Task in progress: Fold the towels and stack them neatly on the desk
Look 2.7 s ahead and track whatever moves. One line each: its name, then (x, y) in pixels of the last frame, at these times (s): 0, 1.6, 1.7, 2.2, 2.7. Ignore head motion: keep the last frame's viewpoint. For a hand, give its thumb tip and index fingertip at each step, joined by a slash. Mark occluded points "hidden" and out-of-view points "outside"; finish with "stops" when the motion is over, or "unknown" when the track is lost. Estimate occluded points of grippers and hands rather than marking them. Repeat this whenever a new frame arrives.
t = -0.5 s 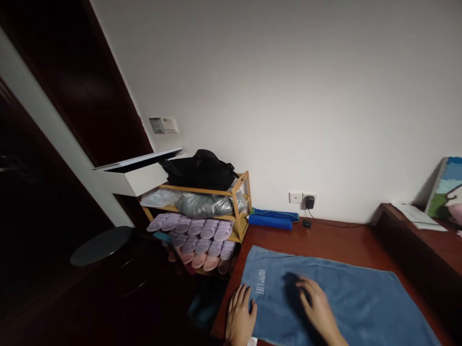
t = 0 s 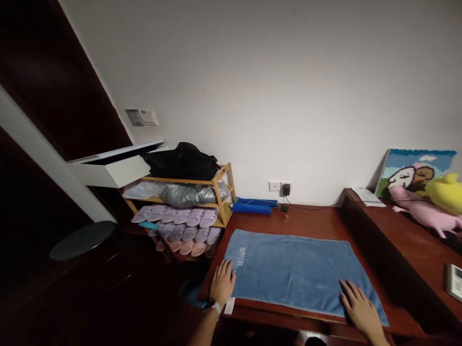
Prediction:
left hand: (231, 273)/(232, 262) (245, 242)/(244, 232) stops
right hand: (342, 297)/(341, 282) (332, 253)/(333, 245) (312, 247)/(313, 237) (304, 250)/(302, 241) (340, 261)/(336, 249)

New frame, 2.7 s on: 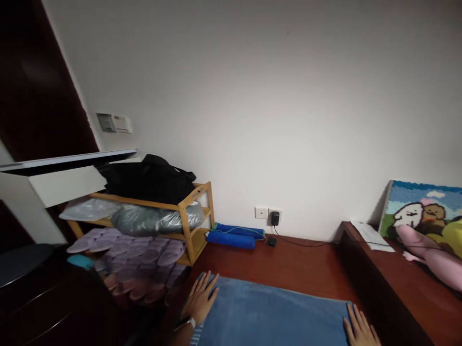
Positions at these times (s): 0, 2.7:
left hand: (216, 289)/(218, 274) outside
right hand: (345, 336)/(339, 312) (350, 328)/(352, 309)

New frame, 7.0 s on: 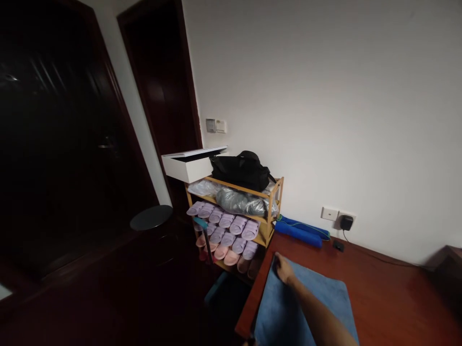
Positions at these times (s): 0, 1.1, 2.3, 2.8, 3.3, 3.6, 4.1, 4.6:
gray-blue towel with white lettering: (303, 309) outside outside (376, 341) outside (353, 338) stops
right hand: (275, 262)/(272, 253) (348, 309)/(345, 302) outside outside outside outside (391, 325)/(387, 308) (392, 325)/(387, 307)

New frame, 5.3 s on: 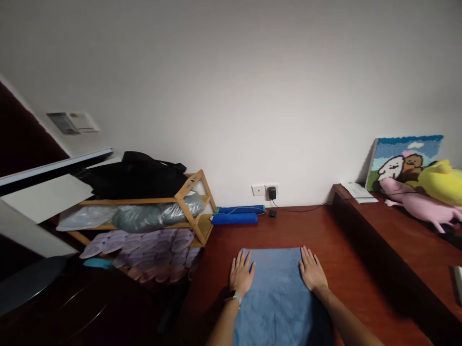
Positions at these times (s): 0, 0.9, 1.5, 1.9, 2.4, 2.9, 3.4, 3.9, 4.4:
left hand: (253, 264)/(250, 252) (247, 290)/(245, 274) (287, 303)/(284, 282) (250, 320)/(246, 298) (244, 322)/(239, 300) (287, 336)/(284, 308) (243, 342)/(238, 316) outside/(249, 321) outside/(243, 339)
right hand: (301, 263)/(303, 250) (300, 260)/(301, 247) (309, 309)/(310, 288) (310, 310)/(311, 288) (313, 331)/(315, 305) (313, 332)/(314, 305) (313, 333)/(315, 306) (313, 332)/(314, 305) (317, 344)/(312, 316)

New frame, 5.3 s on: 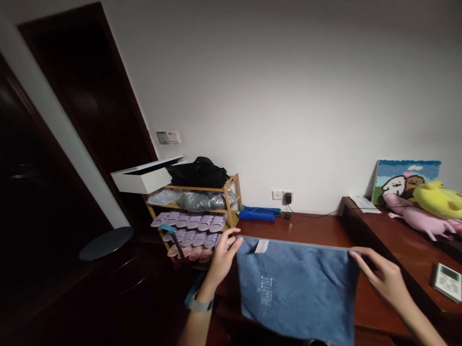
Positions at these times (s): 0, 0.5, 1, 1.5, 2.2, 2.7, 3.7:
gray-blue towel with white lettering: (297, 288) (292, 270) stops
left hand: (240, 238)/(239, 231) (263, 241)/(264, 237) (272, 271)/(270, 259) (278, 263)/(276, 251) (270, 246)/(267, 237) (309, 255)/(307, 243) (273, 272)/(269, 259)
right hand: (351, 259)/(348, 254) (317, 241)/(316, 238) (315, 266)/(315, 256) (312, 253)/(314, 245) stops

